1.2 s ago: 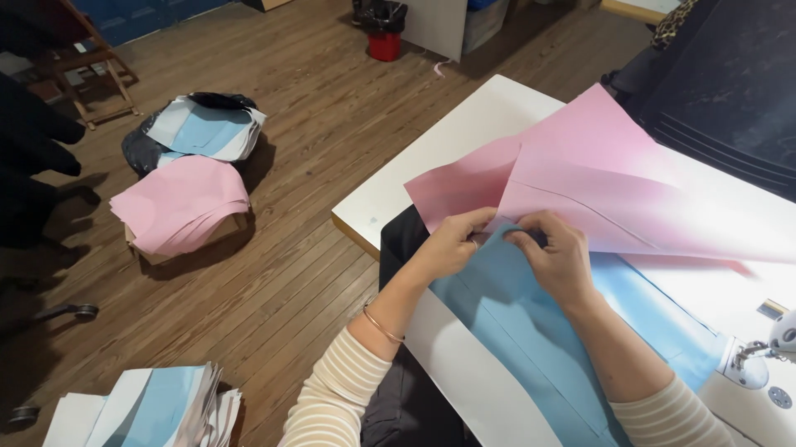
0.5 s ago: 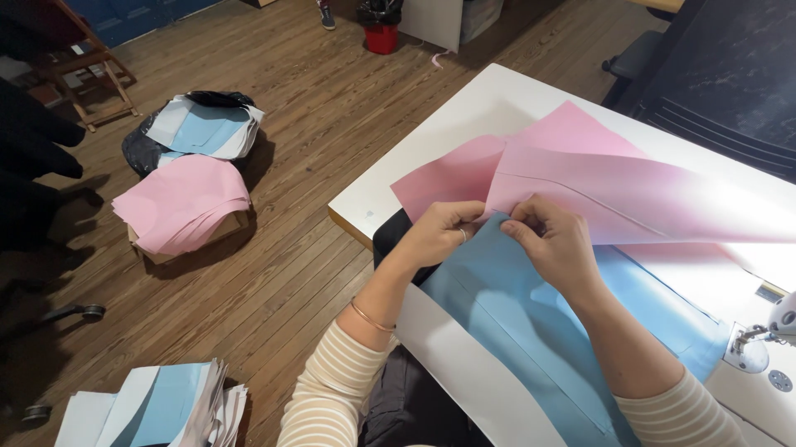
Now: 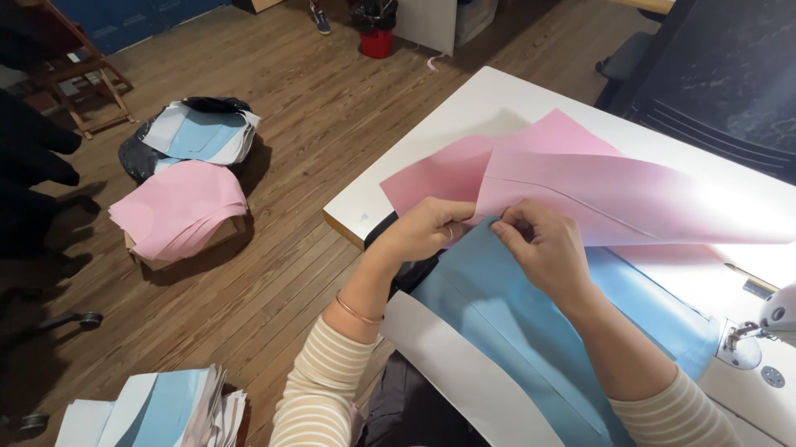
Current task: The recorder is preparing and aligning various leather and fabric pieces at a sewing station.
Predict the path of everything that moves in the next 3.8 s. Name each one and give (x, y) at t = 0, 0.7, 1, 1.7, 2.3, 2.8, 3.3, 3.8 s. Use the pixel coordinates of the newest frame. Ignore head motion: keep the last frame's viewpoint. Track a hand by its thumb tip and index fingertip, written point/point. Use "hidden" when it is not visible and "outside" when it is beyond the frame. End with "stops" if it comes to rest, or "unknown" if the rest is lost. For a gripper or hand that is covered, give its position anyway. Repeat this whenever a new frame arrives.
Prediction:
sewn pink, blue, grey and black fabric panels: (516, 267) (502, 260) (373, 190) (482, 284) (502, 291) (539, 320) (542, 308) (554, 327)
left hand: (455, 231)/(471, 228) (449, 195)/(459, 184) (354, 78)/(365, 71) (565, 203)/(564, 204) (606, 296)/(629, 279) (666, 333)/(697, 322) (653, 304)/(696, 300) (682, 329)/(701, 312)
right hand: (496, 228)/(507, 228) (501, 233)/(522, 211) (545, 205)/(564, 160) (629, 354)/(681, 303) (596, 392)/(638, 338) (737, 353)/(740, 345) (756, 388)/(759, 390) (730, 425)/(744, 412)

